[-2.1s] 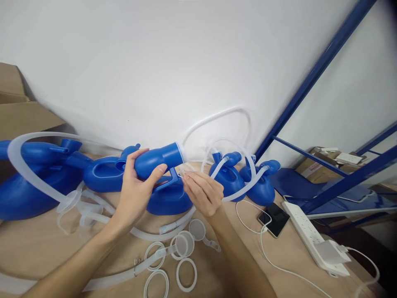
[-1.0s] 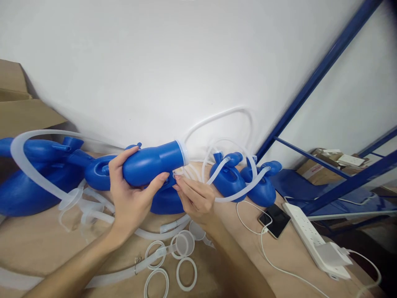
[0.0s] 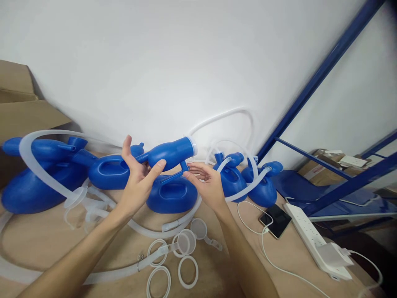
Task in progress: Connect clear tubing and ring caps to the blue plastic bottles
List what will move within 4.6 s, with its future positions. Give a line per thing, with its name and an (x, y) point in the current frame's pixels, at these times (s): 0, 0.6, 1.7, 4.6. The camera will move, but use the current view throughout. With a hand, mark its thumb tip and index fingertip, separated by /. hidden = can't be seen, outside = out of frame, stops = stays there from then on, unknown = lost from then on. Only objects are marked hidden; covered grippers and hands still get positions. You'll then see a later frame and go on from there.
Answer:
blue plastic bottle: (172, 197) (174, 198) (177, 188) (173, 190)
blue funnel with clear cap: (171, 153) (172, 159) (179, 164) (179, 164)
clear tube with screw cap: (61, 132) (61, 132) (61, 132) (105, 156)
left hand: (162, 157)/(128, 134) (175, 167)/(167, 154) (161, 177)/(158, 156) (146, 181)/(146, 165)
right hand: (183, 174)/(184, 166) (178, 188)/(175, 176) (198, 220)/(195, 214) (183, 174)/(183, 172)

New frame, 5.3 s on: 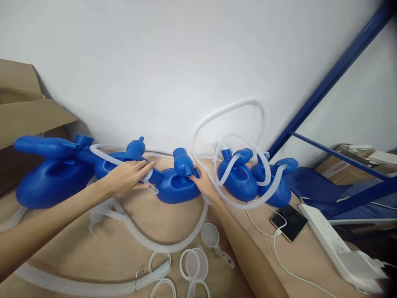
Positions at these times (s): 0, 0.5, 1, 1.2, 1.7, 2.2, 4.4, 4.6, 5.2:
clear tube with screw cap: (99, 153) (105, 154) (100, 154) (99, 156) (104, 153) (109, 155) (73, 144) (95, 142) (101, 140)
left hand: (152, 183)/(154, 165) (163, 178)/(155, 157) (159, 169)/(148, 167) (160, 169)/(145, 170) (166, 171)/(162, 172) (164, 170)/(161, 172) (180, 178)/(189, 158) (186, 179)/(188, 159) (191, 175)/(187, 154)
right hand: (188, 173)/(189, 169) (187, 173)/(189, 170) (188, 173)/(190, 171) (188, 173)/(191, 171) (188, 174)/(190, 169) (189, 174)/(190, 170) (262, 207)/(263, 216) (217, 187)/(220, 195) (220, 178)/(211, 178)

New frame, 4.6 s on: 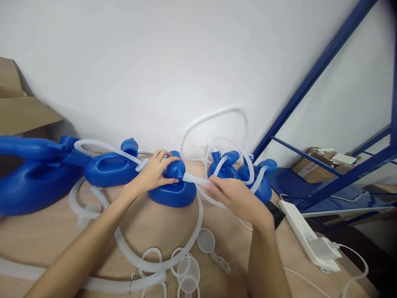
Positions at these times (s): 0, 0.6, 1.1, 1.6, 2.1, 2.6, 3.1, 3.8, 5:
blue funnel with clear cap: (175, 167) (175, 164) (170, 162) (169, 168) (167, 167) (165, 178) (167, 180) (168, 180) (168, 171)
clear tube with screw cap: (94, 142) (97, 141) (94, 144) (95, 142) (101, 141) (105, 142) (89, 138) (103, 139) (94, 140)
left hand: (177, 179)/(179, 161) (183, 175)/(179, 156) (182, 171)/(174, 152) (179, 177)/(172, 154) (174, 172)/(168, 157) (175, 187)/(165, 169) (167, 197)/(169, 158) (168, 179)/(157, 169) (164, 172)/(159, 157)
right hand: (206, 185)/(209, 192) (210, 177)/(202, 178) (205, 174)/(196, 173) (197, 168)/(193, 166) (201, 170)/(196, 171) (200, 180)/(194, 177) (208, 178)/(198, 172) (212, 181)/(200, 171) (211, 173)/(212, 167)

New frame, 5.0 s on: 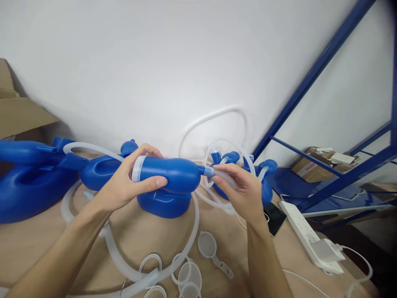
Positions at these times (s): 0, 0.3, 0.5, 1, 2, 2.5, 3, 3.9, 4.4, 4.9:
blue plastic bottle: (164, 203) (164, 203) (164, 203) (164, 203) (164, 203) (164, 198) (168, 203) (264, 154) (280, 146) hidden
blue funnel with clear cap: (167, 175) (167, 174) (167, 173) (172, 175) (163, 169) (156, 170) (171, 174) (350, 127) (349, 138) hidden
clear tube with screw cap: (87, 146) (95, 146) (95, 146) (97, 146) (95, 147) (96, 145) (96, 145) (199, 196) (198, 126) hidden
blue plastic bottle: (100, 174) (100, 174) (100, 174) (100, 174) (100, 174) (100, 174) (100, 174) (100, 174) (138, 174) (124, 175)
blue funnel: (129, 148) (129, 148) (129, 148) (129, 148) (129, 148) (129, 148) (129, 148) (129, 148) (138, 153) (121, 151)
left hand: (164, 176)/(158, 161) (164, 176)/(159, 160) (163, 172)/(158, 159) (171, 179)/(163, 163) (164, 173)/(154, 155) (160, 170)/(146, 169) (174, 185)/(164, 157) (162, 188)/(172, 162) (142, 163)/(146, 146) (126, 157)/(127, 142)
right hand: (213, 176)/(213, 170) (208, 182)/(210, 172) (204, 186)/(208, 170) (212, 177)/(215, 170) (202, 174)/(203, 163) (169, 194)/(169, 184) (172, 193)/(175, 191) (313, 168)/(296, 160) (325, 162)/(308, 160) unknown

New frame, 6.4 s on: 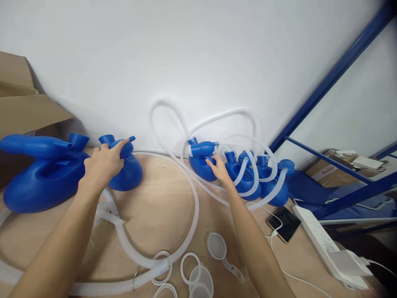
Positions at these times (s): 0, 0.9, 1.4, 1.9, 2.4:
clear tube with screw cap: (155, 128) (149, 121) stops
blue plastic bottle: (126, 173) (164, 198) (170, 196) (174, 205) (177, 207)
blue funnel: (122, 148) (174, 177) (179, 186) (183, 185) (185, 182)
white plastic ring: (190, 267) (190, 267) (190, 267) (196, 250) (168, 185)
left hand: (127, 151)/(126, 138) (175, 189)/(180, 162) (185, 228)/(187, 227) (187, 256)/(191, 253) (167, 194)/(171, 173)
right hand: (206, 158)/(207, 158) (178, 206)/(183, 170) (183, 198)/(184, 173) (185, 200)/(183, 173) (186, 195)/(187, 169)

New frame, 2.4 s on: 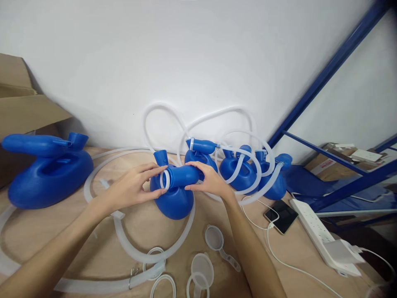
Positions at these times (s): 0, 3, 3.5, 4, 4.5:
blue funnel: (182, 176) (172, 180) (174, 178) (176, 182) (173, 182)
white plastic ring: (165, 180) (156, 183) hidden hidden hidden
clear cap with tab: (202, 271) (200, 248) (163, 193) (159, 184) (155, 181)
left hand: (165, 188)/(168, 168) (200, 234)/(202, 229) (153, 189)/(162, 189) (166, 198)/(172, 163) (171, 179)/(163, 164)
right hand: (183, 188)/(184, 164) (177, 192)/(174, 165) (174, 195)/(174, 166) (174, 197)/(175, 165) (171, 196)/(177, 169)

